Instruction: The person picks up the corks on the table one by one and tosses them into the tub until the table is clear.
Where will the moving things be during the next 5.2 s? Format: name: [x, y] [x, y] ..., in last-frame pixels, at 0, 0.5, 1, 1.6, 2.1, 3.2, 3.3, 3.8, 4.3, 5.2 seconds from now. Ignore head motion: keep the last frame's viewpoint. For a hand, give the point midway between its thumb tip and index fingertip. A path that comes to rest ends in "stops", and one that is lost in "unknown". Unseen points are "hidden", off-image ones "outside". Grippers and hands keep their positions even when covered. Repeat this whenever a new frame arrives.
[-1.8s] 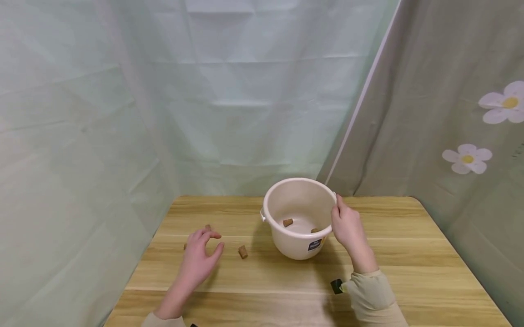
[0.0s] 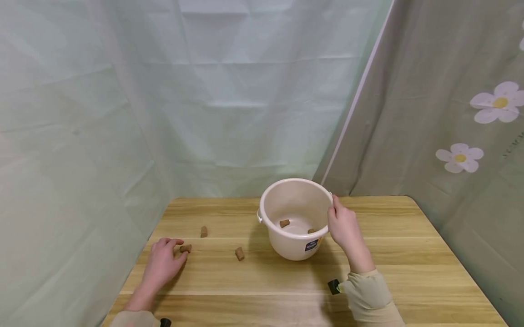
brown cork: [186, 248] [186, 248] [186, 248] [187, 249] [189, 250] [229, 223] [233, 222] [247, 218] [266, 211] [291, 212]
left hand: [174, 250] [176, 252] [177, 251] [177, 253] [179, 252] [219, 227] [224, 226] [239, 222] [257, 213] [281, 213]

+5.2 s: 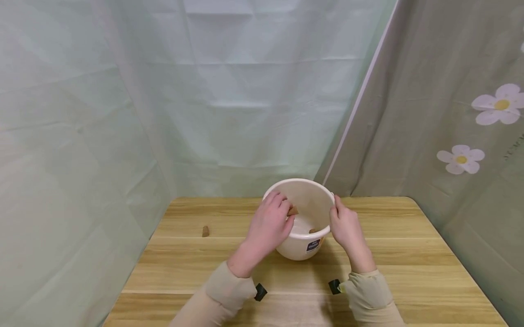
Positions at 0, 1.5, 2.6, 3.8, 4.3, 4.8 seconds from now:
left hand: [283, 212] [299, 214] [239, 233] [217, 256] [214, 256] [197, 243]

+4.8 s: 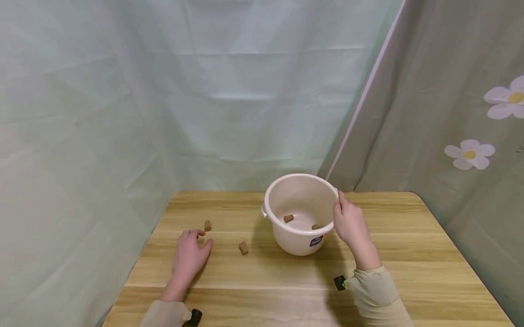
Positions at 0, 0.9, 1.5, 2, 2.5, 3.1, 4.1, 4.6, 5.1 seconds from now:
brown cork: [208, 225] [208, 225] [208, 225] [208, 225] [206, 224] [206, 225] [206, 224] [211, 222] [220, 218]
left hand: [198, 238] [196, 232] [197, 232] [198, 230] [195, 230] [195, 231] [196, 230] [200, 227] [209, 224]

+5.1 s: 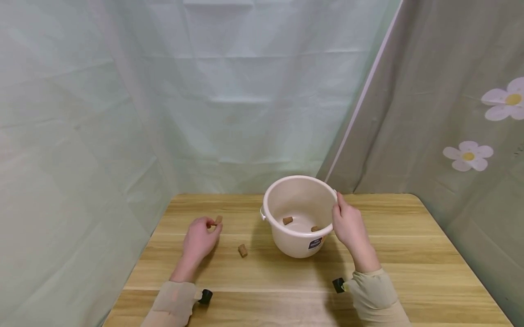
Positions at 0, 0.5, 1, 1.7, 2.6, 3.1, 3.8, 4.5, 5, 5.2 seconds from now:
brown cork: [219, 220] [223, 218] [226, 218] [234, 217] [249, 214] [264, 210] [285, 210] [299, 212] [308, 212] [309, 212]
left hand: [209, 226] [212, 224] [215, 224] [224, 223] [243, 218] [255, 217] [276, 217] [290, 219] [297, 219] [300, 218]

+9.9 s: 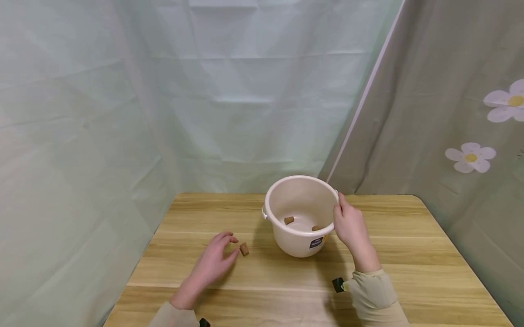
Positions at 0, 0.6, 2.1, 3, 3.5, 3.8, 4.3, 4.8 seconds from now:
brown cork: [244, 249] [244, 249] [245, 249] [244, 249] [244, 250] [243, 249] [242, 244] [241, 238]

